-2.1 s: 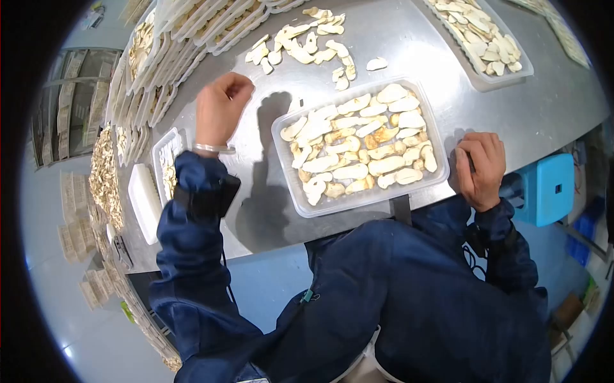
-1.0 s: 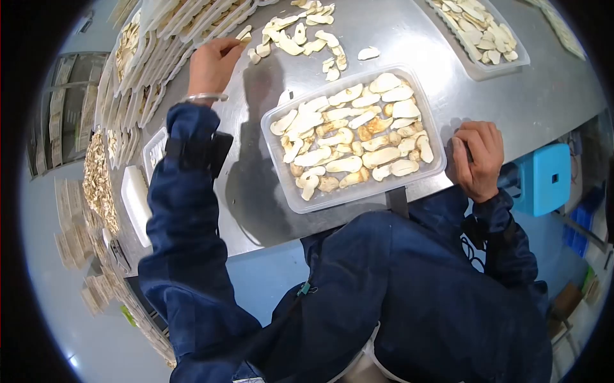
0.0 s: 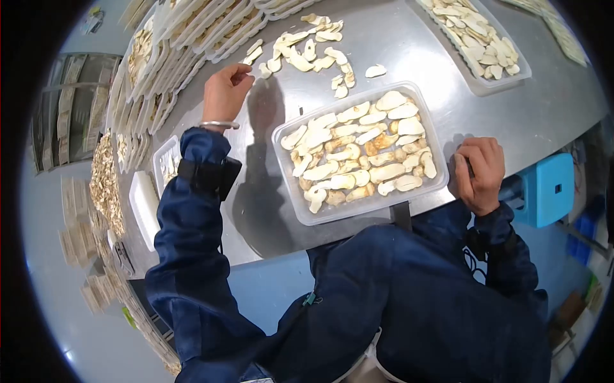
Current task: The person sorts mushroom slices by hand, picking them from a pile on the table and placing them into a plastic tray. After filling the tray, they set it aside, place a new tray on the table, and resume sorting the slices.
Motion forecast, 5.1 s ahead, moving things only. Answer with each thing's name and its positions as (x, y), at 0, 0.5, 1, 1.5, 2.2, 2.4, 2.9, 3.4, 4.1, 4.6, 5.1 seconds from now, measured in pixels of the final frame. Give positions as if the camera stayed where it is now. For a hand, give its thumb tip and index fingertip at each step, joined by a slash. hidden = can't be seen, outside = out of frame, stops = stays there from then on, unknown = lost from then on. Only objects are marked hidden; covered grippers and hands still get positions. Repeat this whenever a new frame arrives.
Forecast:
small mushroom slice: (264, 70) (256, 68) (348, 197) stops
long mushroom slice: (253, 56) (253, 56) (253, 56) (253, 56) (244, 68) (248, 104) (300, 188) stops
narrow mushroom slice: (254, 46) (254, 46) (254, 46) (254, 46) (254, 46) (254, 46) (254, 46) (254, 46) (254, 46) (255, 42) (296, 75)
left hand: (252, 78)/(246, 70) (256, 74)/(256, 71) (339, 198)/(338, 194) (280, 120)/(283, 114) (243, 77)/(235, 77) (242, 115)/(243, 115) (296, 197)/(296, 200) (296, 199)/(291, 197) (235, 121)/(236, 110) (250, 47)/(249, 42) (329, 118)/(327, 114)

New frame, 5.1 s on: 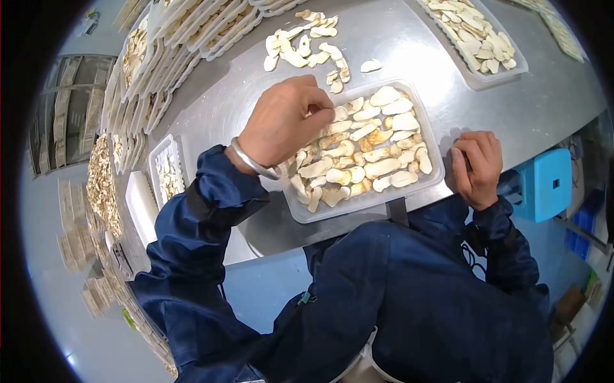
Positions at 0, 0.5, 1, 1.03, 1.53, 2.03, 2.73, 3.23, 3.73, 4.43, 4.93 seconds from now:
narrow mushroom slice: (291, 71) (345, 123) (340, 126) stops
broad white mushroom slice: (271, 62) (271, 62) (269, 61) (269, 60) (249, 75) (378, 126) stops
pale mushroom slice: (331, 51) (331, 51) (331, 51) (331, 51) (331, 51) (331, 51) (331, 53) (353, 134) stops
curved mushroom slice: hidden hidden hidden hidden hidden hidden hidden (347, 59) (347, 59) (353, 63) (383, 135)
left hand: (325, 113)/(323, 109) (333, 120)/(324, 114) (272, 66)/(259, 63) (271, 65)/(260, 63) (245, 74)/(247, 69) (371, 120)/(373, 115) (322, 50)/(333, 46) (338, 131)/(341, 123) (337, 133)/(338, 125) (345, 72)/(336, 66) (370, 130)/(374, 127)

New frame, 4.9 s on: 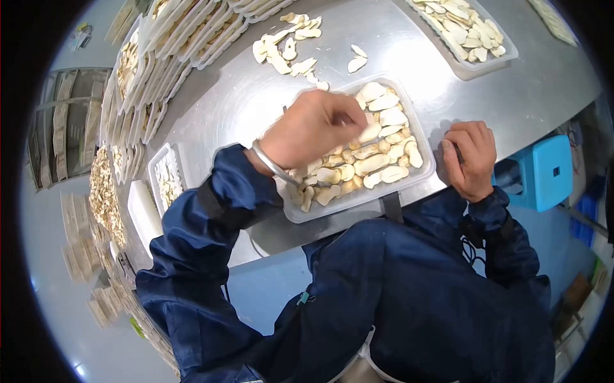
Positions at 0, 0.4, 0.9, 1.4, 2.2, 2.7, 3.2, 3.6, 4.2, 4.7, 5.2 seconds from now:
curved mushroom slice: (369, 131) (374, 142) stops
oval mushroom slice: hidden (300, 20) (304, 18) (318, 40) (365, 84) (392, 117) stops
slender mushroom slice: hidden hidden hidden hidden (281, 34) (294, 36) (304, 37) (307, 65) (390, 140) (394, 139) (397, 138)
left hand: (355, 127)/(359, 124) (359, 140)/(364, 135) (299, 32)/(301, 25) (312, 51)/(310, 48) (390, 119)/(392, 114) (280, 20)/(290, 10) (299, 40)/(303, 33) (298, 67)/(302, 59) (370, 152)/(374, 150) (400, 146)/(408, 144) (319, 91)/(326, 85)

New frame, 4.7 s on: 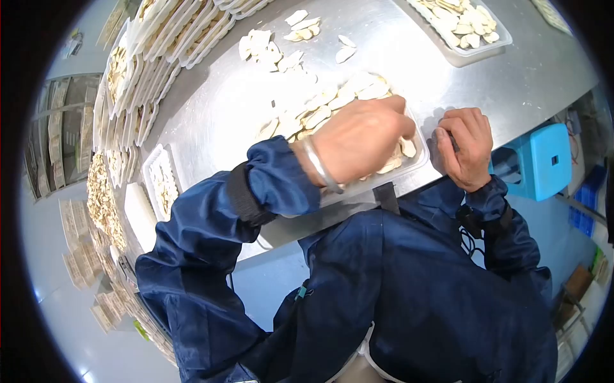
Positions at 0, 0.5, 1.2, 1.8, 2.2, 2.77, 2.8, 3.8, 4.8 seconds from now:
long mushroom slice: (268, 61) (265, 66) (262, 73) (286, 131) stops
pale mushroom slice: (290, 61) (290, 61) (290, 61) (290, 61) (290, 61) (293, 59) (293, 59) (321, 115) hidden
tapered mushroom slice: (271, 54) (271, 54) (271, 54) (271, 54) (271, 54) (271, 54) (271, 54) (271, 54) (354, 146)
left hand: (391, 136)/(400, 133) (305, 83)/(313, 76) (257, 80)/(259, 81) (283, 149)/(278, 147) (282, 141)/(271, 142) (286, 65)/(283, 55) (286, 65)/(282, 56) (312, 138)/(313, 132) (341, 136)/(337, 134)

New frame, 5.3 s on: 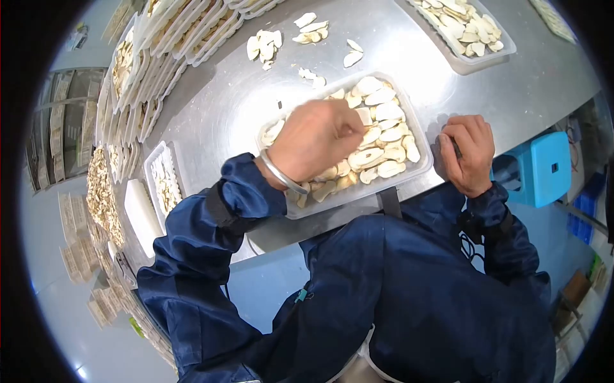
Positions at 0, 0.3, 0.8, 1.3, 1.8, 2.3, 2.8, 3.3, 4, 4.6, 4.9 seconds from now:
long mushroom slice: (314, 27) (313, 27) (317, 47) (341, 96) (365, 156) stops
small mushroom slice: hidden hidden hidden (316, 32) (316, 32) (316, 32) (320, 35) (344, 168) (360, 171) stops
wide oval mushroom slice: (253, 48) (253, 48) (253, 48) (253, 48) (253, 48) (253, 48) (253, 48) (253, 48) (253, 48) (250, 44) (221, 62)
left hand: (353, 129)/(353, 126) (297, 38)/(298, 31) (305, 60)/(302, 56) (358, 172)/(355, 168) (335, 135)/(327, 124) (301, 38)/(301, 33) (314, 33)/(308, 31) (334, 178)/(332, 178) (305, 140)/(307, 135) (252, 51)/(243, 56) (225, 65)/(227, 72)
right hand: (445, 137)/(449, 134) (444, 137)/(448, 132) (445, 137)/(449, 134) (445, 137)/(448, 134) (445, 137)/(448, 133) (458, 136)/(459, 132) (456, 126)/(458, 123) stops

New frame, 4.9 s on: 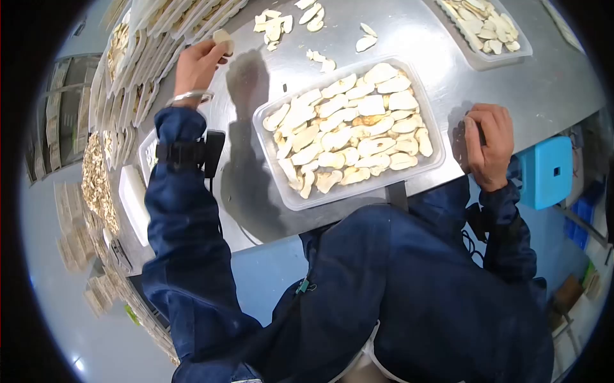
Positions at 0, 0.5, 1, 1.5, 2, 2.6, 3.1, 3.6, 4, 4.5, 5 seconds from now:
wide oval mushroom slice: (223, 41) (267, 177) (280, 172) (264, 125) (273, 127) stops
white mushroom slice: (278, 91) (278, 91) (278, 91) (278, 91) (278, 91) (278, 91) (266, 86) (328, 103) (412, 148) (295, 184) (306, 179)
left hand: (227, 45)/(229, 52) (265, 184)/(264, 172) (267, 176)/(267, 167) (254, 135)/(253, 136) (258, 142)/(254, 144) (252, 99)/(246, 96) (267, 77)/(263, 78) (318, 102)/(321, 93) (403, 139)/(409, 130) (284, 179)/(285, 174) (299, 190)/(303, 184)

